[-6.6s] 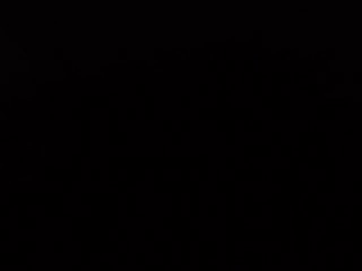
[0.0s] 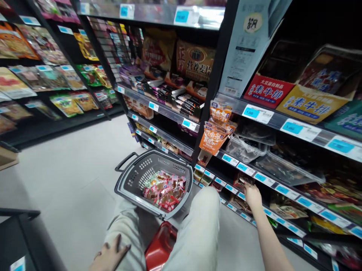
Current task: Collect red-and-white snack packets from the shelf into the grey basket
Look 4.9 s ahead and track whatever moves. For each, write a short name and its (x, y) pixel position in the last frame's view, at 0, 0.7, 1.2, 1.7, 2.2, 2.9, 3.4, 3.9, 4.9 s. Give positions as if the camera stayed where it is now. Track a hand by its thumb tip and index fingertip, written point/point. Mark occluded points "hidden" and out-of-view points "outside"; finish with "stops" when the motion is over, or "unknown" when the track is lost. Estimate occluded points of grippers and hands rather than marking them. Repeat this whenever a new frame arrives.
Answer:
red-and-white snack packet: (244, 183) (221, 192) (149, 226) (142, 222) (145, 222) (145, 222) (146, 222) (152, 220) (159, 214)
left hand: (127, 245)/(120, 237) (143, 234)/(148, 224) (145, 215)/(167, 222) (136, 213)/(159, 218) (138, 214)/(160, 218) (138, 214)/(159, 218) (138, 215)/(161, 218) (155, 222)/(158, 213) (157, 216)/(156, 213)
right hand: (246, 188)/(244, 187) (237, 185)/(233, 181) (165, 198)/(162, 196) unknown

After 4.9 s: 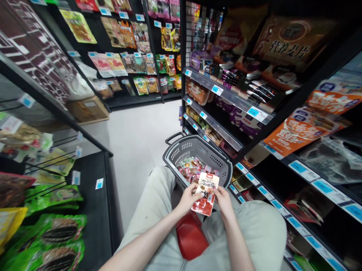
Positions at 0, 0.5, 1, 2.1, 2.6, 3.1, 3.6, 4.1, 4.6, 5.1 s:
red-and-white snack packet: (205, 193) (205, 195) (205, 194) (201, 192) (204, 195) (206, 199) (199, 219) hidden hidden hidden
red-and-white snack packet: hidden hidden hidden (311, 204) (308, 202) (301, 210) (207, 215) (204, 203) stops
left hand: (204, 195)/(201, 192) (204, 195)/(202, 191) (204, 195)/(201, 192) (203, 194)/(206, 191) (207, 197)/(209, 194) (208, 199)/(207, 184) (208, 208)/(213, 204) (209, 202)/(209, 197) stops
right hand: (213, 188)/(211, 187) (212, 188)/(210, 187) (212, 188)/(210, 187) (281, 201)/(278, 199) (299, 207)/(301, 202) (333, 222)/(322, 211) (218, 194)/(208, 195) (221, 187)/(218, 187) (221, 188)/(217, 188) (218, 191)/(214, 191)

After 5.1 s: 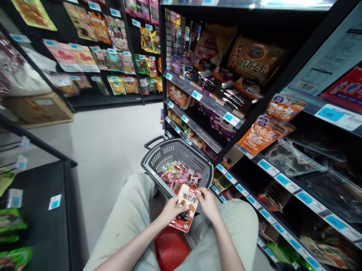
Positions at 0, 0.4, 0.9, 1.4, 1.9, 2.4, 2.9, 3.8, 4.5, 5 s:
red-and-white snack packet: hidden (179, 191) (177, 216) hidden hidden hidden hidden hidden hidden hidden
red-and-white snack packet: hidden hidden hidden hidden hidden hidden (276, 195) (280, 202) (187, 204) (188, 204)
left hand: (189, 207)/(189, 202) (188, 205)/(188, 198) (187, 201)/(194, 205) (188, 205)/(190, 204) (188, 203)/(189, 203) (187, 202)/(191, 200) (185, 207)/(187, 193) (188, 205)/(190, 202) (189, 210)/(191, 207) (189, 210)/(191, 208)
right hand: (198, 193)/(195, 194) (200, 193)/(197, 191) (195, 194)/(193, 193) (201, 190)/(199, 189) (201, 190)/(200, 191) (195, 193)/(194, 193) (246, 192)/(245, 190) (293, 205)/(294, 202) (196, 191)/(194, 189) (197, 191)/(195, 190)

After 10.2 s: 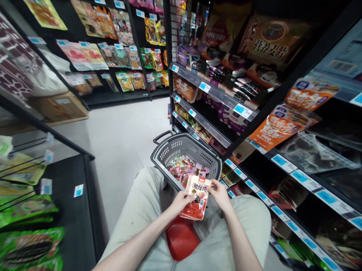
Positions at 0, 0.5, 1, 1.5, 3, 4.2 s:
red-and-white snack packet: (196, 197) (196, 197) (196, 197) (207, 198) (201, 190) (203, 191)
left hand: (197, 197)/(199, 198) (196, 195)/(197, 199) (192, 190)/(198, 196) (197, 201)/(200, 204) (194, 193)/(196, 197) (192, 194)/(187, 182)
right hand: (206, 186)/(206, 185) (206, 187)/(206, 186) (208, 183)/(207, 185) (220, 181)/(213, 186) (208, 184)/(207, 181) (206, 183)/(205, 181)

